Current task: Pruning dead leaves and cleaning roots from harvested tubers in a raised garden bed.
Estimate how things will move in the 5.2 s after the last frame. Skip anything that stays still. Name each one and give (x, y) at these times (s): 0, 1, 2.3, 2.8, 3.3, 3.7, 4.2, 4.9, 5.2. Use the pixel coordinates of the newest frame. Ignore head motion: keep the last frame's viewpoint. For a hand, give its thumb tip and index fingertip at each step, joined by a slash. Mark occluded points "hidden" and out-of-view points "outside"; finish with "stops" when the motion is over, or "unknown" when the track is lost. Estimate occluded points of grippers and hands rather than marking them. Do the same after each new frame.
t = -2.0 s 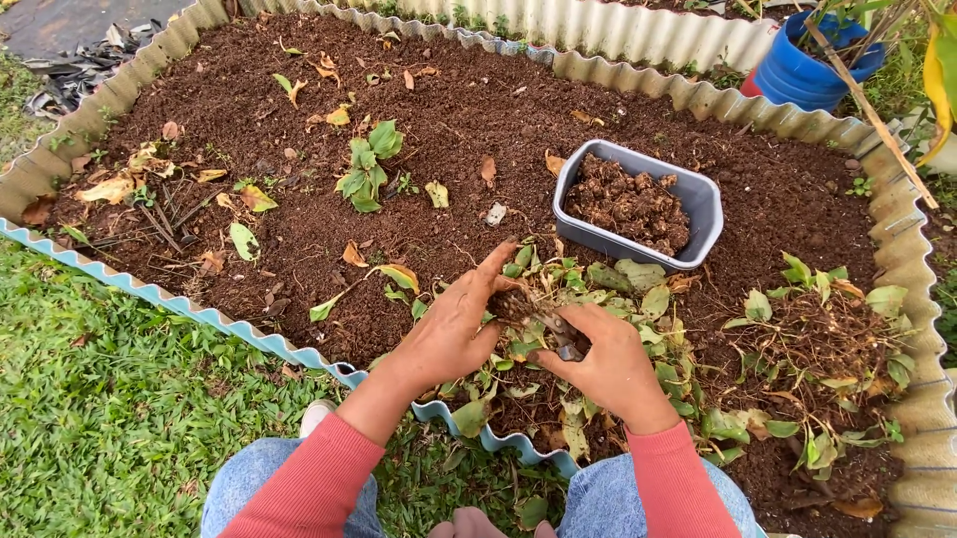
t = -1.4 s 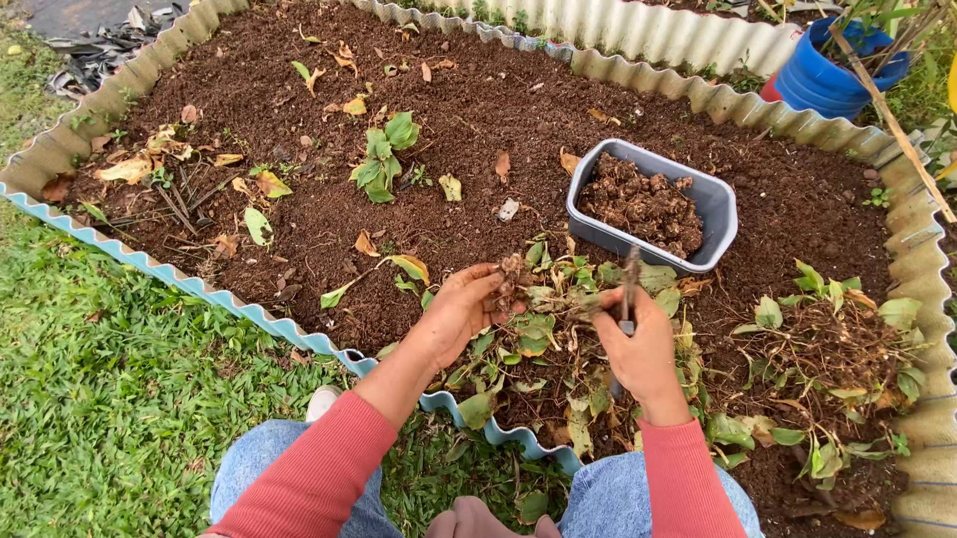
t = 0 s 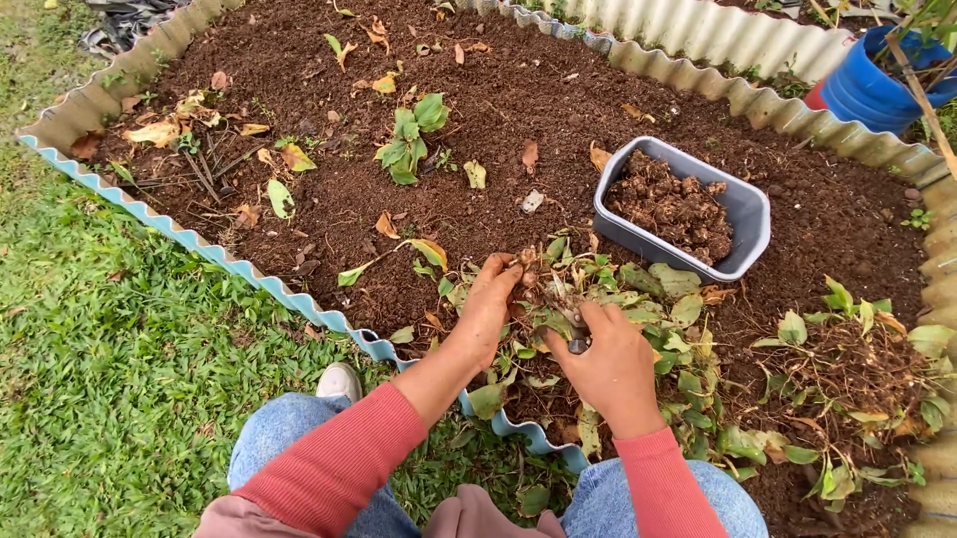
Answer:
pruning shears: (576, 338) (585, 348) hidden hidden (633, 342) (590, 307) (560, 294) (527, 332) (526, 353)
small tuber clump with stems: (535, 279) (548, 324) hidden hidden hidden hidden hidden hidden hidden
leafy tuber plant with roots: (411, 138) (411, 138) (418, 119) (373, 144) (416, 198) (551, 260) (510, 250) (470, 266) (481, 283)
left hand: (514, 269)/(521, 262) (546, 330)/(552, 329) (419, 173)/(424, 137) (384, 166)/(377, 170) (407, 201)/(408, 208) (526, 289)/(534, 251) (510, 273)/(509, 265) (442, 258)/(453, 256) (480, 286)/(473, 269)
right hand: (548, 335)/(581, 312) (559, 350)/(569, 336) unknown

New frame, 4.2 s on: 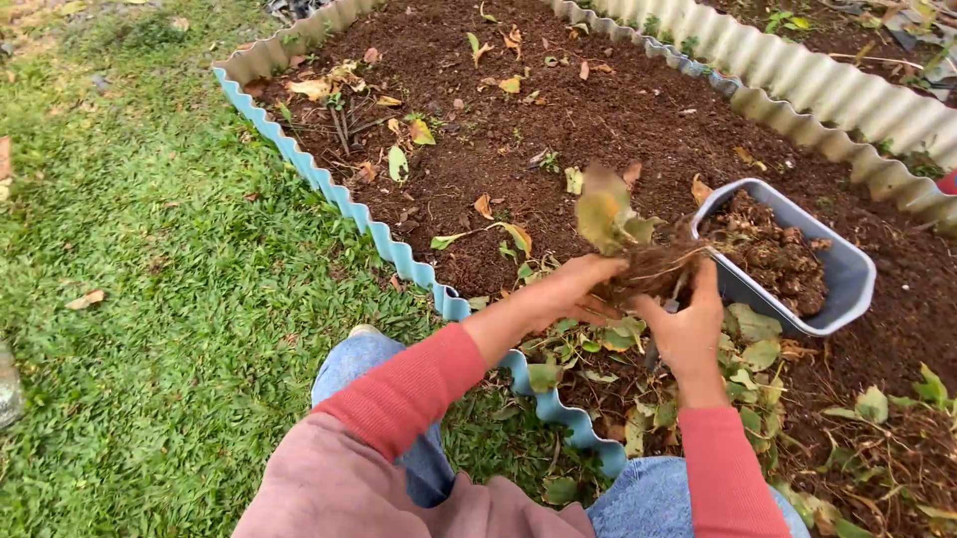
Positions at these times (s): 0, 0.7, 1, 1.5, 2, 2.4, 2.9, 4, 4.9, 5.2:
pruning shears: (670, 306) (614, 341) (610, 359) (601, 349) (598, 345) (604, 354) (619, 354) (615, 353) (617, 362) (617, 377)
leafy tuber plant with roots: (636, 247) (582, 252) (593, 268) (592, 242) (584, 240) (593, 243) (605, 239) (623, 246) (596, 250) (598, 255)
left hand: (622, 272)/(616, 268) (549, 245)/(556, 248) (582, 280)/(573, 265) (575, 250)/(560, 238) (574, 258)/(553, 282) (583, 259)/(587, 266) (599, 292)/(590, 239) (585, 274)/(599, 286) (582, 311)/(579, 272) (568, 323)/(583, 291)
right hand: (636, 290)/(672, 254) (617, 288)/(611, 283) (598, 290)/(597, 274) (595, 288)/(585, 283) (598, 296)/(589, 288) (597, 295)/(595, 277) (616, 293)/(609, 275) (614, 292)/(617, 280) (593, 296)/(588, 281) (580, 317)/(577, 295)

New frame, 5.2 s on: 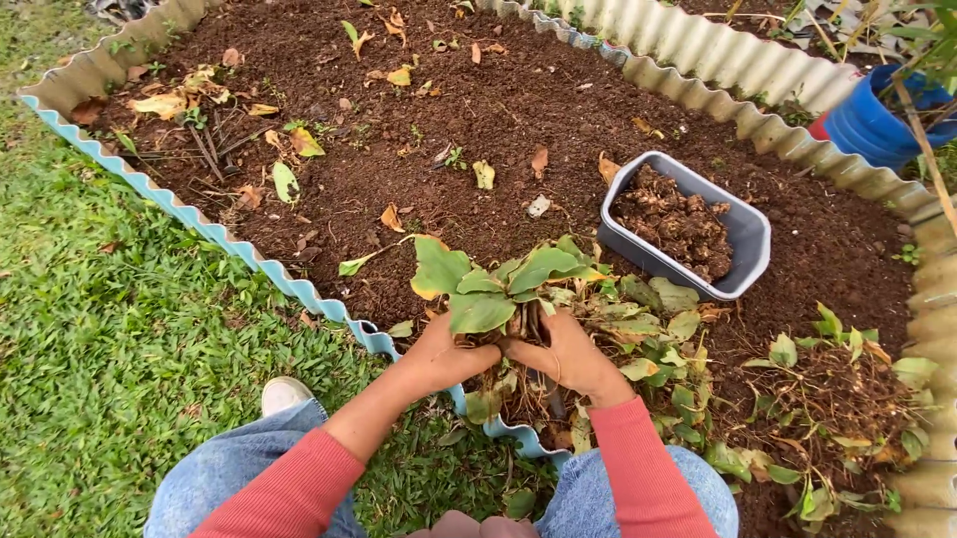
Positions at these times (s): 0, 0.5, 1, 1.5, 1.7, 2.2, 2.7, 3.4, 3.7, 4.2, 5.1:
pruning shears: (555, 400) (538, 405) (493, 398) (512, 383) (525, 396) (505, 405) (520, 400) (596, 334) (580, 360) (564, 375) (562, 380)
leafy tuber plant with roots: (505, 299) (497, 307) (504, 295) (503, 288) (506, 287) (501, 280) (501, 278) (399, 237) (472, 280) (525, 292) (522, 292)
left hand: (495, 353)/(505, 312) (484, 354)/(487, 327) (473, 298)/(478, 306) (465, 298)/(479, 310) (482, 297)/(491, 293) (491, 300)/(499, 280) (497, 302)/(498, 281) (395, 237)/(398, 228) (488, 297)/(486, 293) (503, 304)/(512, 298) (493, 293)/(481, 273)
right hand: (506, 345)/(499, 319) (498, 350)/(490, 320) (490, 324)/(485, 310) (501, 334)/(499, 319) (517, 320)/(509, 310) (528, 317)/(512, 301) (535, 302)/(504, 295) (603, 287)/(583, 274) (574, 302)/(569, 290) (565, 319)/(566, 287) (570, 316)/(570, 293)

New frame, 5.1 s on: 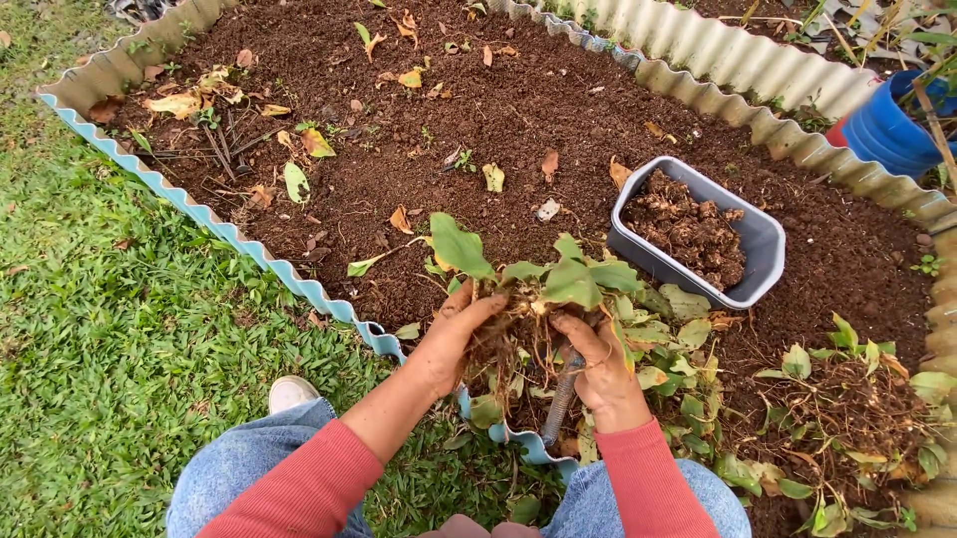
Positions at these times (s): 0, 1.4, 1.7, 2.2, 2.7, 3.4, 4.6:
pruning shears: (565, 389) (580, 372) (589, 334) (606, 372) (943, 385) (592, 318) (569, 325)
leafy tuber plant with roots: (526, 299) (456, 283) (436, 271) (531, 324) (510, 305) (481, 265) (503, 308)
left hand: (498, 300)/(487, 280) (461, 281)/(462, 271) (434, 267)/(435, 263) (521, 306)/(537, 321) (508, 338)/(520, 293) (506, 291)/(482, 269) (509, 337)/(493, 339)
right hand: (575, 325)/(574, 301) (578, 315)/(572, 320) (607, 306)/(591, 308) (637, 312)/(583, 313) outside/(945, 364) (615, 281)/(554, 274) (531, 332)/(538, 308)

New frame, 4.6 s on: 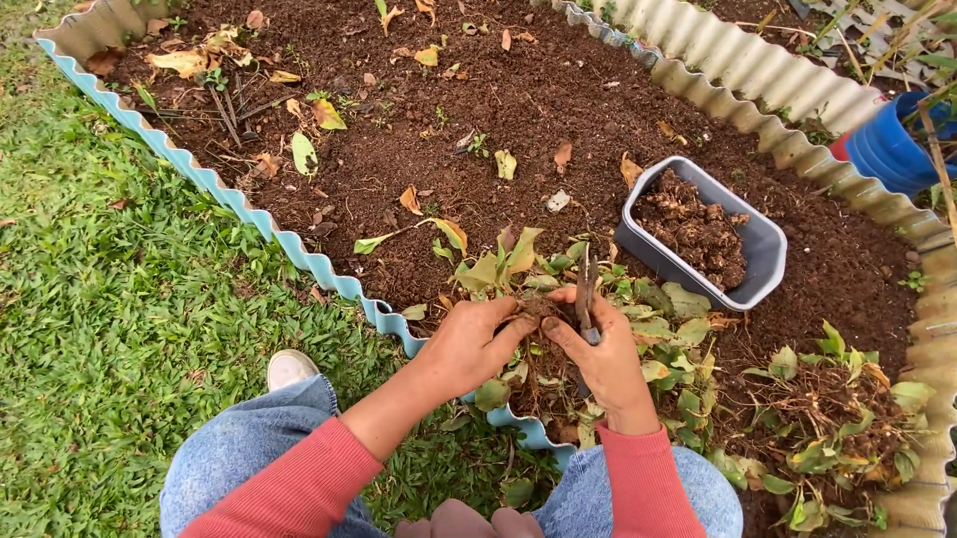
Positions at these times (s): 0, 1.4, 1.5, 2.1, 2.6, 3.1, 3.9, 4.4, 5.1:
pruning shears: (588, 317) (603, 333) (605, 323) (599, 332) (613, 330) (599, 337) (587, 341) (575, 328) (572, 318)
leafy tuber plant with roots: (523, 296) (555, 307) (557, 307) (565, 297) (556, 291) (558, 288) (548, 286) (537, 278) (525, 275)
left hand: (531, 326)/(512, 327) (539, 345)/(531, 322) (544, 348)/(537, 320) (544, 321)/(544, 295) (549, 328)/(547, 287) (552, 342)/(550, 314) (560, 311)/(543, 317) (544, 303)/(539, 311) (536, 294)/(523, 314)
right hand: (549, 322)/(556, 298) (570, 336)/(565, 326) (580, 328)/(577, 316) (592, 332)/(581, 299) (588, 321)/(581, 304) (570, 336)/(567, 315) (550, 339)/(562, 313) (544, 329)/(546, 317) (545, 312)/(536, 304)

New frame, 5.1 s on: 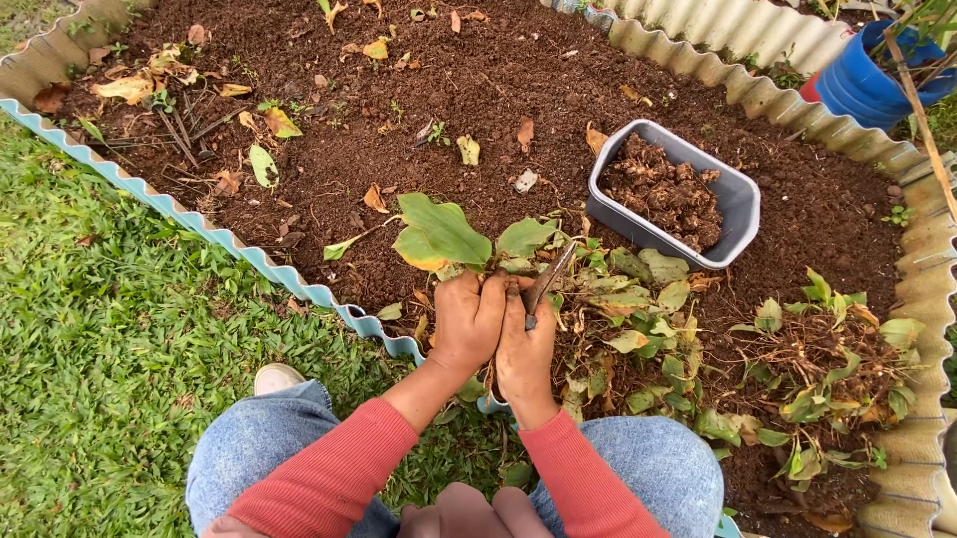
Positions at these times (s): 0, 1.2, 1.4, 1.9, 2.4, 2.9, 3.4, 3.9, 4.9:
pruning shears: (538, 294) (558, 317) (547, 327) (595, 305) (600, 314) (575, 319) (561, 344) (559, 336) (546, 343)
leafy tuber plant with roots: (486, 257) (510, 264) (516, 274) (532, 280) (554, 279) (530, 276) (516, 272) (531, 280) (537, 286)
left hand: (497, 274)/(488, 296) (478, 296)/(483, 252) (483, 308)/(487, 268) (515, 301)/(532, 265) (513, 297)/(527, 233) (525, 306)/(520, 281) (502, 286)/(504, 262) (511, 298)/(517, 269) (522, 315)/(523, 259)
right hand: (511, 292)/(502, 284) (531, 332)/(548, 282) (512, 342)/(531, 288) (562, 313)/(557, 309) (563, 311)/(572, 284) (543, 316)/(548, 306) (523, 355)/(554, 335) (530, 340)/(527, 332) (522, 338)/(532, 338)

